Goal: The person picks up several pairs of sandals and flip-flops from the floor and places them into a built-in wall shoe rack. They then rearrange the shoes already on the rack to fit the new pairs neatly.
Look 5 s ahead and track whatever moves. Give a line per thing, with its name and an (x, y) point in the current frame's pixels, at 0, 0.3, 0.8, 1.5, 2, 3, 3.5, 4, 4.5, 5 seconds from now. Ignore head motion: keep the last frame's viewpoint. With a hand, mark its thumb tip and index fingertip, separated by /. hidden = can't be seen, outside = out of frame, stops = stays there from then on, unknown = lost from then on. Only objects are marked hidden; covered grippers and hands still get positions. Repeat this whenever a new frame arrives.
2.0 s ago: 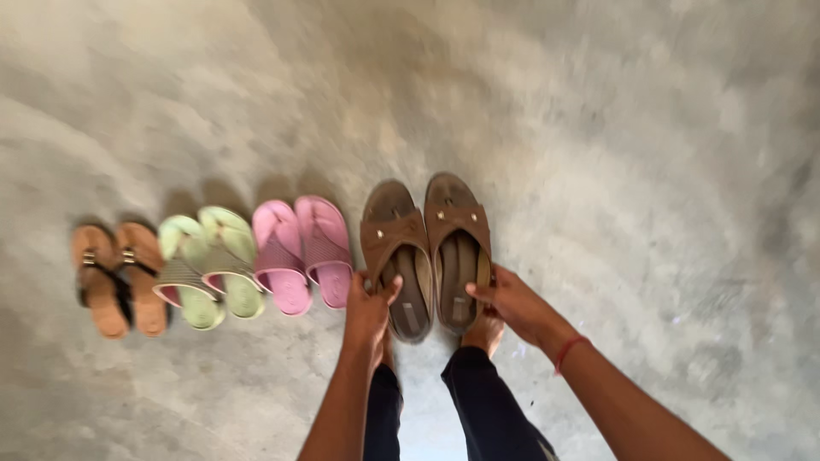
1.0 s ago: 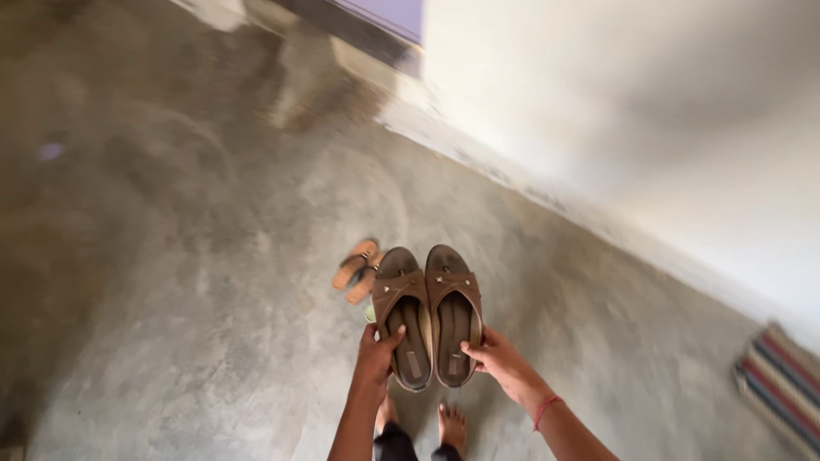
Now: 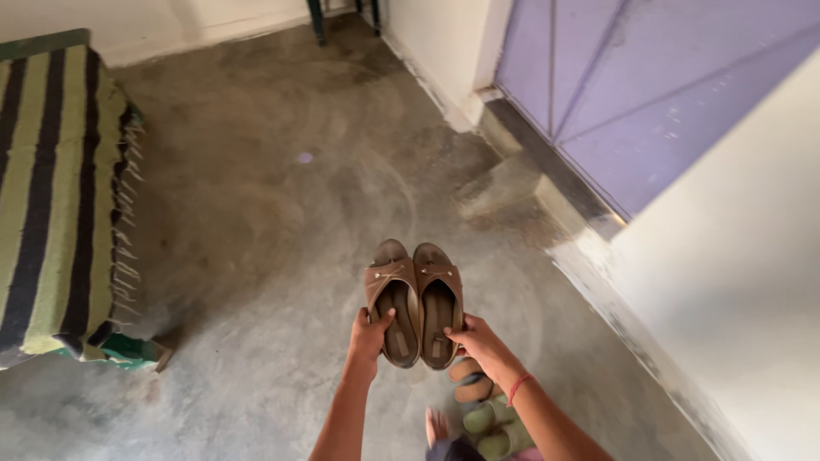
brown sandal: (393, 302) (361, 280) (303, 230) (238, 138) (260, 75) outside outside outside outside outside
brown sandal: (438, 305) (402, 278) (343, 223) (265, 122) (283, 64) outside outside outside outside outside
left hand: (392, 310)/(383, 312) (363, 285)/(353, 286) (306, 238)/(301, 244) (239, 148)/(236, 155) (263, 84)/(261, 91) outside outside outside outside outside
right hand: (446, 328)/(441, 327) (413, 299)/(408, 297) (357, 242)/(355, 243) (282, 142)/(281, 147) (296, 83)/(297, 88) outside/(281, 2) outside outside outside outside

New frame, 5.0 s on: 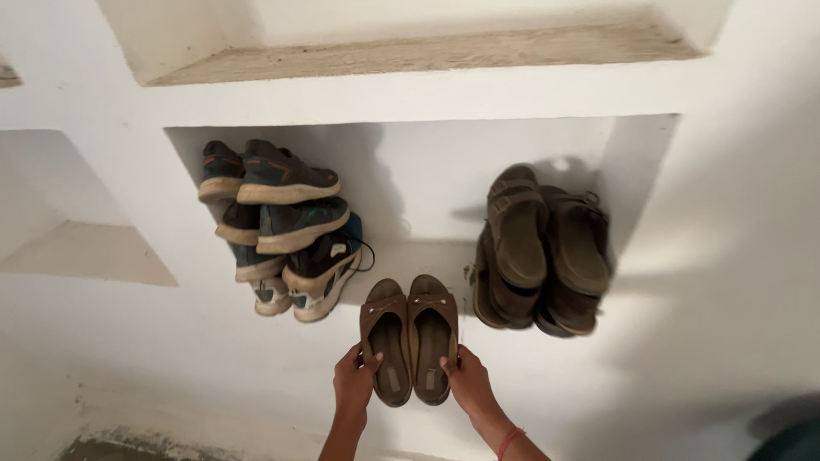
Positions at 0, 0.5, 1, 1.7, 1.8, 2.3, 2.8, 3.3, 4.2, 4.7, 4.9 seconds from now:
brown sandal: (386, 341) (398, 284) (392, 277) (392, 276) (394, 277) (382, 272) (383, 270) (383, 270) hidden hidden hidden
brown sandal: (432, 338) (433, 284) (426, 281) (429, 281) (433, 283) (420, 276) (414, 270) (414, 270) hidden hidden hidden
left hand: (381, 354)/(373, 344) (386, 292)/(384, 287) (379, 297)/(378, 286) (379, 290)/(377, 271) (384, 292)/(382, 272) (383, 302)/(371, 282) (355, 319)/(346, 303) (284, 430)/(275, 421) unknown
right hand: (444, 356)/(442, 363) (443, 299)/(443, 305) (433, 299)/(437, 312) (442, 294)/(446, 299) (446, 295)/(450, 300) (424, 308)/(444, 290) (388, 318)/(398, 303) (318, 406)/(324, 391) outside unknown

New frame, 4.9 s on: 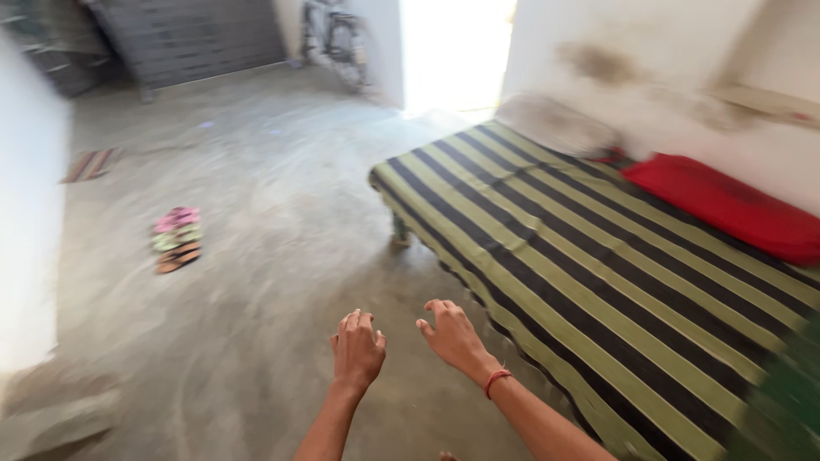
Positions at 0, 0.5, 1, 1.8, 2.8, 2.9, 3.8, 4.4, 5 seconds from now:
left hand: (378, 335)/(369, 319) (273, 332)/(242, 325) (239, 342)/(212, 341) (185, 262)/(168, 258) (115, 220)/(101, 220) (107, 215)/(92, 216) (46, 190)/(24, 188) (46, 206)/(22, 208) (59, 267)/(43, 278)
right hand: (421, 322)/(430, 307) (299, 302)/(306, 289) (268, 295)/(275, 290) (210, 230)/(218, 224) (136, 187)/(137, 181) (129, 180)/(132, 175) (67, 166)/(68, 165) (59, 177)/(58, 177) (73, 233)/(77, 232)

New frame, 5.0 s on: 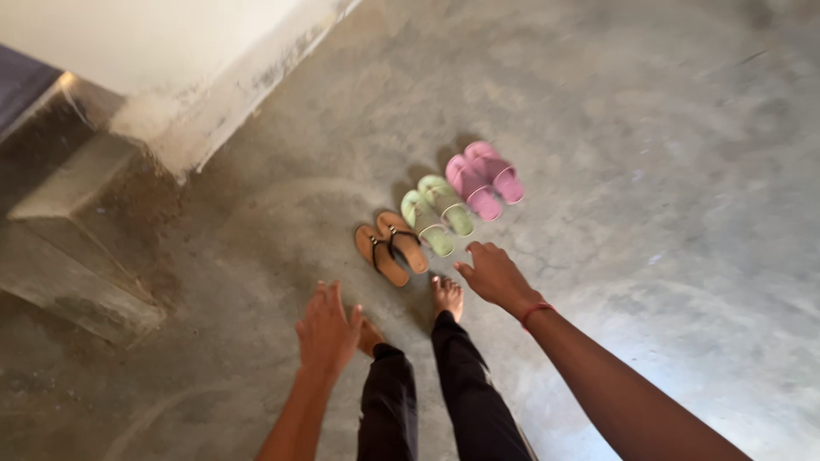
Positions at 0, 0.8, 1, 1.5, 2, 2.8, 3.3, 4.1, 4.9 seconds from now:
tan flip-flop with black straps: (381, 255) (351, 278) (350, 282) (354, 277) (359, 282) (215, 264) outside outside outside
tan flip-flop with black straps: (401, 242) (380, 256) (383, 259) (389, 255) (397, 255) (244, 195) (118, 345) outside outside
left hand: (357, 307)/(334, 283) (364, 302)/(345, 309) (366, 299)/(350, 303) (361, 293)/(356, 294) (368, 304)/(364, 303) (267, 287)/(248, 288) outside outside outside
right hand: (456, 265)/(470, 250) (396, 277)/(413, 271) (389, 280)/(402, 275) (393, 272)/(397, 274) (405, 278)/(411, 282) (295, 214)/(294, 213) (184, 396)/(186, 371) outside outside

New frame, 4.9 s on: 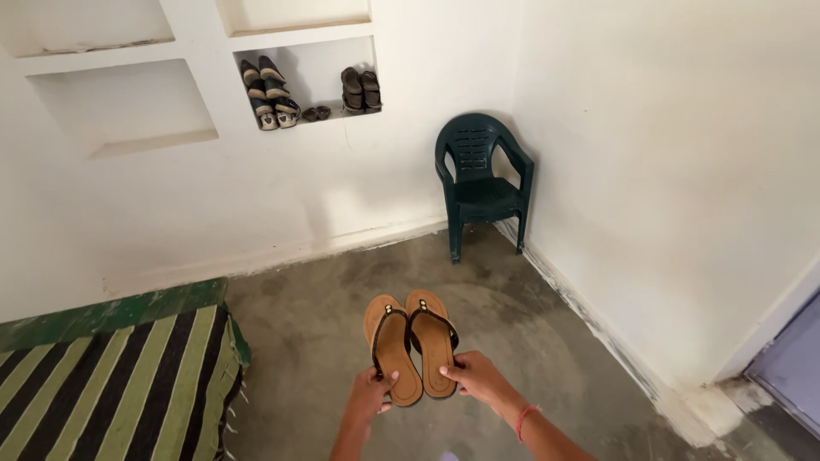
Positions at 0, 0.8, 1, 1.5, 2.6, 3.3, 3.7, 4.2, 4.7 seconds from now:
tan flip-flop with black straps: (392, 350) (332, 267) (330, 246) (337, 200) (328, 140) (309, 112) (302, 105) (306, 114) (305, 115)
tan flip-flop with black straps: (432, 343) (362, 263) (356, 243) (360, 202) (345, 141) (324, 115) (316, 109) (319, 116) (320, 118)
left hand: (396, 371)/(394, 375) (337, 282)/(335, 290) (333, 261)/(331, 267) (340, 212)/(339, 220) (330, 148)/(331, 154) (310, 119)/(311, 125) (303, 112)/(305, 116) (307, 120)/(307, 125) (307, 123)/(303, 127)
right hand: (443, 367)/(444, 373) (367, 277)/(370, 286) (359, 255)/(364, 264) (363, 211)/(366, 219) (347, 147)/(349, 154) (326, 120)/(328, 127) (318, 113)/(320, 120) (320, 120)/(325, 126) (319, 120)/(328, 121)

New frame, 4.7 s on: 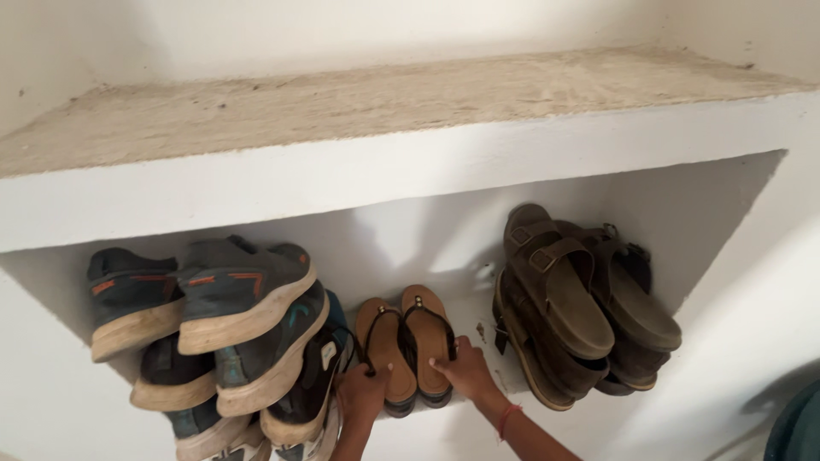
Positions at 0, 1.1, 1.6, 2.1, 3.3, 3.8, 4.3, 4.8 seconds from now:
left hand: (389, 367)/(377, 391) (372, 374)/(349, 368) (374, 387)/(354, 375) (414, 413)/(393, 389) outside outside unknown
right hand: (429, 360)/(452, 347) (419, 368)/(434, 367) (417, 366)/(447, 341) (432, 411)/(448, 369) outside unknown

